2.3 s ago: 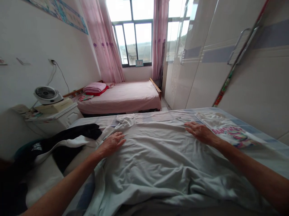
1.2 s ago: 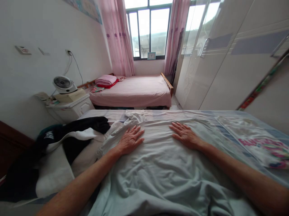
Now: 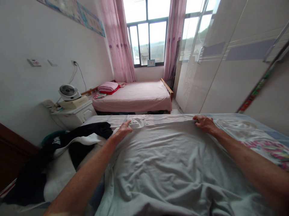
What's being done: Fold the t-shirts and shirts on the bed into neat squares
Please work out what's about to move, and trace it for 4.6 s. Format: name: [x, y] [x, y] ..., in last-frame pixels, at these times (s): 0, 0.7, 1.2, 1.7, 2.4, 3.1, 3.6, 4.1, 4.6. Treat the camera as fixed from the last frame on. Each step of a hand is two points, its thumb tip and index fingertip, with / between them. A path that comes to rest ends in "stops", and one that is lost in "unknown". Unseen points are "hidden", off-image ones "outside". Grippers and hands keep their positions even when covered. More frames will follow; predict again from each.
pale grey-green t-shirt with lace sleeves and black script: [168, 165] [175, 181] [174, 179] [175, 178] [175, 172] [170, 174] [166, 176] [164, 180] [165, 181]
left hand: [132, 129]/[131, 120] [131, 155]/[134, 140] [125, 147]/[127, 139] [124, 151]/[124, 149] [128, 131]/[128, 127] unknown
right hand: [197, 122]/[193, 120] [217, 142]/[211, 140] [225, 142]/[221, 136] unknown

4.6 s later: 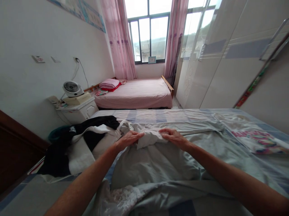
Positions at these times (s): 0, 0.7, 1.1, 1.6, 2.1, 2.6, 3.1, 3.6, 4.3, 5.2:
pale grey-green t-shirt with lace sleeves and black script: [167, 161] [167, 161] [168, 161] [168, 161] [166, 159] [171, 161] [169, 158] [170, 158] [176, 160] [175, 157]
left hand: [145, 136]/[139, 143] [145, 135]/[143, 130] [141, 119]/[142, 114] [143, 133]/[145, 131] [140, 130]/[140, 128] [132, 134]/[133, 129] [121, 128]/[122, 123] [137, 139]/[138, 130] [132, 139]/[137, 138] [143, 130]/[145, 130]
right hand: [163, 135]/[159, 132] [162, 133]/[159, 128] [164, 117]/[160, 113] [164, 130]/[160, 126] [158, 132]/[157, 125] [160, 136]/[158, 130] [160, 136]/[157, 130] [173, 137]/[167, 131] [208, 133]/[204, 133] [194, 131]/[188, 124]

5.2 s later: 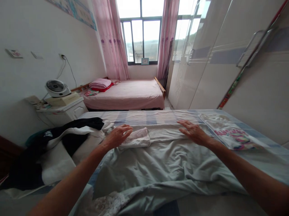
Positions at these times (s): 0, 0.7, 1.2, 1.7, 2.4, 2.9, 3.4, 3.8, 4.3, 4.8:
pale grey-green t-shirt with lace sleeves and black script: [163, 159] [163, 161] [159, 162] [159, 162] [156, 158] [159, 160] [166, 168] [163, 149] [161, 150] [161, 153]
left hand: [132, 132]/[133, 132] [120, 129]/[120, 128] [127, 135]/[128, 129] [102, 211]/[114, 181] [98, 190]/[101, 184] [99, 200]/[102, 195] [95, 194]/[101, 186] [116, 132]/[117, 130] [112, 164]/[109, 161] [101, 170]/[100, 169]
right hand: [181, 132]/[176, 125] [195, 123]/[195, 124] [179, 129]/[177, 123] [224, 177]/[217, 168] [232, 157]/[224, 149] [233, 162]/[225, 156] [277, 173]/[267, 166] [220, 130]/[218, 131] [225, 149]/[227, 151] [231, 159]/[231, 161]

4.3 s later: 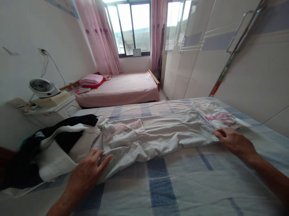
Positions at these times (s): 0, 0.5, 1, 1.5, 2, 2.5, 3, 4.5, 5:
left hand: [109, 155]/[106, 153] [98, 161]/[97, 161] [94, 158]/[94, 159] [110, 140]/[113, 133] [113, 135]/[115, 128] [108, 129]/[109, 127] [106, 135]/[110, 132] [131, 167]/[131, 156] [109, 158]/[113, 147]
right hand: [213, 131]/[216, 132] [218, 140]/[218, 141] [230, 140]/[229, 140] [198, 128]/[193, 125] [194, 130]/[191, 128] [198, 120]/[197, 121] [194, 118]/[192, 116] [141, 143]/[141, 143] [148, 136]/[147, 134]

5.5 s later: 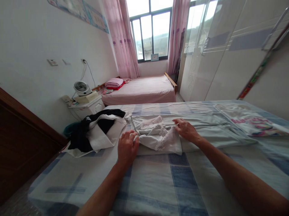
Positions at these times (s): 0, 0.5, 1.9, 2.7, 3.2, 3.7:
left hand: [137, 138]/[138, 134] [138, 142]/[139, 143] [136, 139]/[139, 140] [149, 135]/[155, 130] [156, 138]/[155, 129] [152, 133]/[151, 126]
right hand: [177, 127]/[172, 122] [157, 128]/[157, 129] [159, 122]/[158, 123] [167, 124]/[164, 118] [170, 131]/[168, 122] [212, 127]/[212, 123]

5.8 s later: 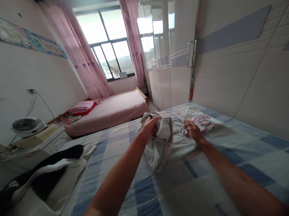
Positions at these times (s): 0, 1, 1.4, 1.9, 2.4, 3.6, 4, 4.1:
pale grey-green t-shirt with lace sleeves and black script: hidden [164, 143] [167, 139] [162, 135] [137, 115] [137, 154] stops
right hand: [186, 121]/[182, 121] [174, 134]/[172, 126] [154, 166]/[151, 151] [166, 133]/[160, 131] [150, 90]/[148, 89] [157, 124]/[158, 122] [142, 128]/[144, 128] [142, 126]/[143, 127]

